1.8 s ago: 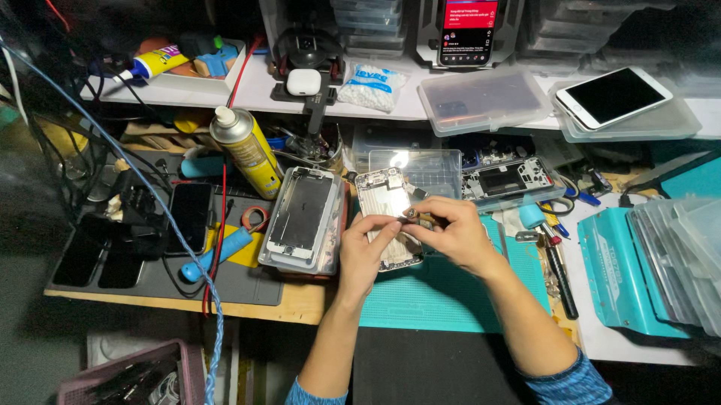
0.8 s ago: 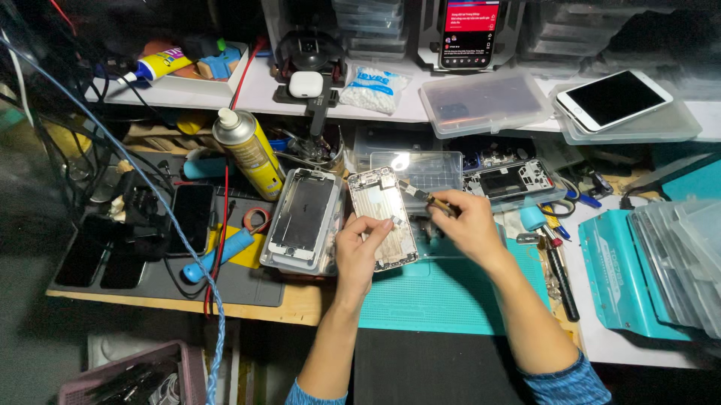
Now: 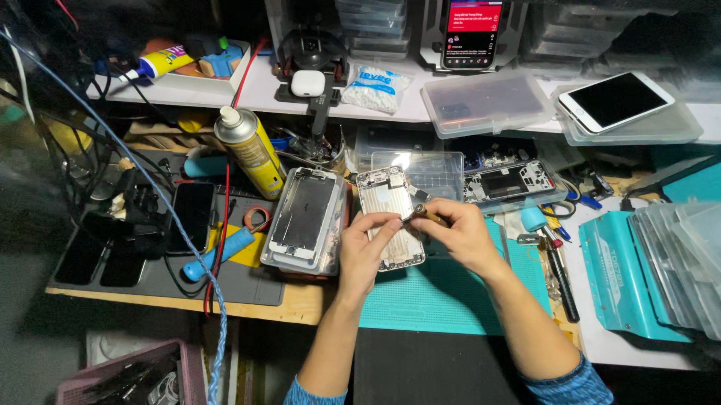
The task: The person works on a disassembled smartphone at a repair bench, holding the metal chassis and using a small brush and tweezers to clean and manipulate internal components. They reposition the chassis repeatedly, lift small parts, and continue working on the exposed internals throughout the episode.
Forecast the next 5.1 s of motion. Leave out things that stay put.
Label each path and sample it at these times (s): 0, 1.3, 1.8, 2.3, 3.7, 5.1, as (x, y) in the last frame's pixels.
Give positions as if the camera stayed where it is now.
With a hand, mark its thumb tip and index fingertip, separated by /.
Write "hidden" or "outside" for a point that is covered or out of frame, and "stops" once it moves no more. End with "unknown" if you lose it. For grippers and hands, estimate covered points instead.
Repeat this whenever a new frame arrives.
silver metal phone chassis: (390, 218) (350, 207) (353, 209) (346, 210) (348, 211) (376, 224)
slim brass-colored repair tool: (421, 213) (426, 229) (444, 211) (433, 214) (441, 215) (475, 214)
left hand: (398, 225)/(399, 220) (345, 211)/(352, 203) (348, 211)/(353, 205) (341, 211)/(347, 203) (342, 214)/(348, 206) (374, 220)/(379, 216)
right hand: (417, 224)/(415, 221) (410, 234)/(420, 236) (437, 216)/(442, 212) (423, 224)/(431, 214) (429, 225)/(437, 219) (466, 216)/(468, 207)

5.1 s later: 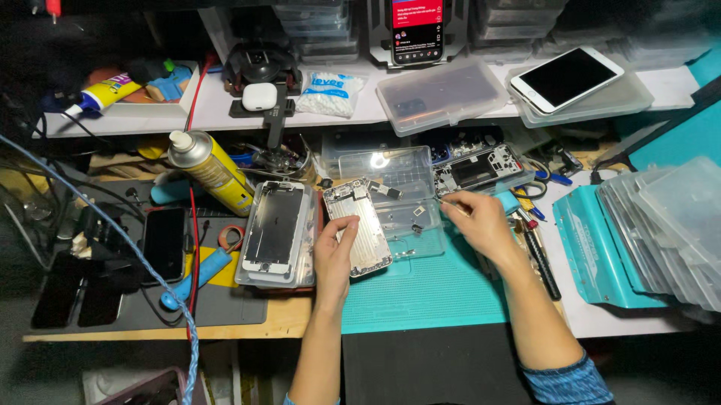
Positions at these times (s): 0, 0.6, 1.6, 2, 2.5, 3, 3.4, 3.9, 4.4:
silver metal phone chassis: (356, 227) (355, 227) (354, 228) (354, 228) (377, 223) (361, 222) (364, 224) (382, 226) (382, 226)
slim brass-colored repair tool: (453, 205) (435, 211) (434, 203) (445, 199) (459, 232) (450, 241) (454, 228) (426, 228) (425, 231)
left hand: (353, 223)/(358, 219) (351, 224)/(357, 219) (350, 224)/(356, 219) (350, 224)/(355, 219) (374, 220)/(379, 214) (357, 220)/(360, 210) (364, 223)/(365, 213) (391, 236)/(385, 225) (387, 237)/(386, 230)
right hand: (444, 207)/(446, 198) (435, 217)/(428, 207) (428, 213)/(435, 207) (433, 201)/(437, 197) (452, 237)/(456, 231) (451, 244)/(448, 238) (446, 232)/(440, 222) (421, 236)/(417, 222) (420, 239)/(416, 227)

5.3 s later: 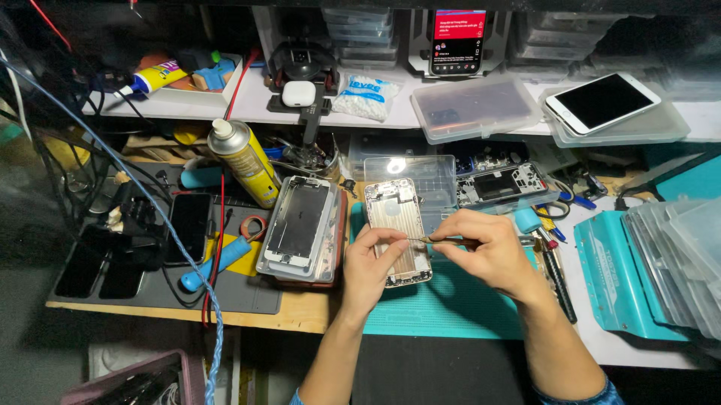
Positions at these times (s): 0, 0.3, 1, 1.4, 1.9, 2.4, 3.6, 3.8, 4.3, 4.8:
silver metal phone chassis: (398, 233) (397, 235) (405, 251) (408, 253) (409, 254) (409, 254) (409, 254) (406, 250) (425, 242) (426, 243)
slim brass-colored repair tool: (446, 241) (448, 238) (415, 225) (415, 226) (415, 226) (415, 227) (415, 226) (421, 227) (451, 236) (452, 238)
left hand: (405, 244)/(404, 237) (402, 246)/(386, 232) (385, 231)/(379, 206) (387, 231)/(383, 205) (385, 230)/(385, 205) (384, 230)/(385, 207) (388, 232)/(383, 205) (388, 232)/(378, 208) (416, 232)/(411, 221) (415, 231)/(415, 223)
right hand: (438, 247)/(435, 234) (441, 245)/(438, 231) (415, 231)/(411, 219) (415, 231)/(412, 220) (414, 231)/(411, 220) (414, 232)/(411, 221) (414, 233)/(412, 221) (419, 234)/(419, 222) (444, 241)/(445, 227) (446, 245)/(447, 230)

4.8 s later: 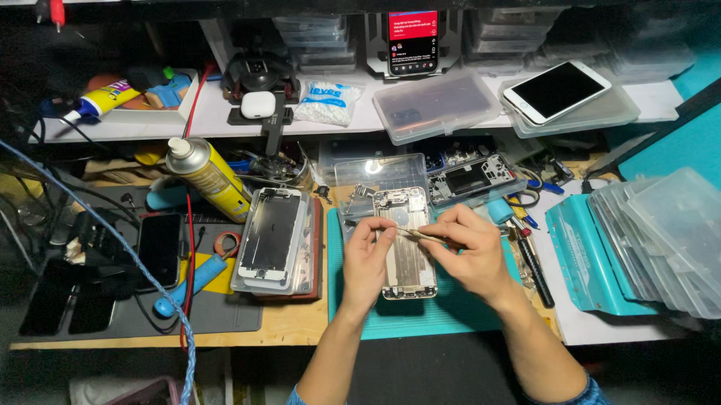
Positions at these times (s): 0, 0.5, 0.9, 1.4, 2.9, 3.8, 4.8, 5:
silver metal phone chassis: (406, 243) (402, 244) (397, 251) (394, 262) (377, 260) (375, 264) (382, 272) (381, 272)
slim brass-colored repair tool: (429, 236) (429, 238) (438, 227) (434, 202) (420, 216) (426, 215) (408, 222) (408, 222)
left hand: (393, 231)/(393, 224) (393, 234)/(393, 227) (388, 239)/(374, 217) (381, 243)/(368, 205) (371, 225)/(365, 223) (369, 228)/(362, 228) (383, 235)/(377, 233) (384, 236)/(376, 233)
right hand: (424, 244)/(424, 228) (426, 245)/(423, 229) (428, 233)/(427, 220) (417, 206)/(417, 204) (408, 223)/(405, 224) (410, 223)/(410, 210) (397, 226)/(398, 217) (396, 227)/(398, 219)

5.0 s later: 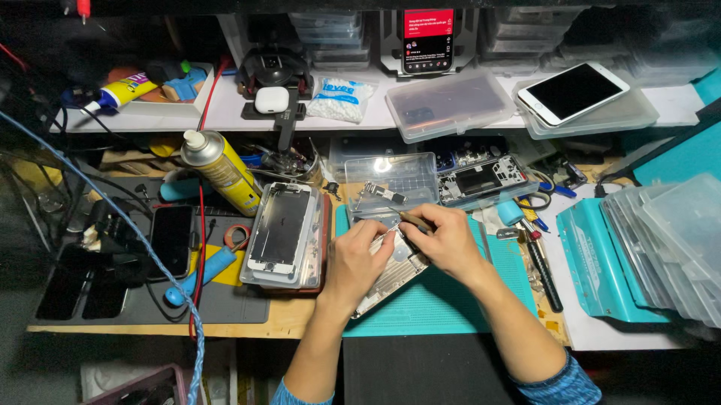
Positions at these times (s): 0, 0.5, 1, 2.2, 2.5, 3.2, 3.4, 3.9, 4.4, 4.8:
left hand: (391, 234)/(383, 231) (389, 233)/(379, 235) (389, 234)/(379, 236) (391, 236)/(381, 239) (390, 237)/(380, 240) (373, 225)/(363, 231) (380, 231)/(371, 234) (387, 234)/(378, 237) stops

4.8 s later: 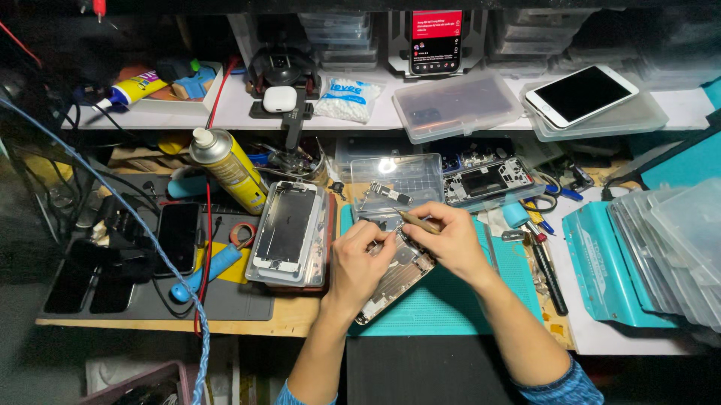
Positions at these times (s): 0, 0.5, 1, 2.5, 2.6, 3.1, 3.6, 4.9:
silver metal phone chassis: (393, 275) (394, 277) (392, 276) (384, 258) stops
slim brass-colored repair tool: (419, 222) (416, 222) (415, 222) (416, 231) (415, 231) (415, 231) (423, 240) (415, 233)
left hand: (393, 235)/(383, 239) (395, 238)/(386, 240) (394, 238)/(383, 240) (382, 219)/(373, 225) stops

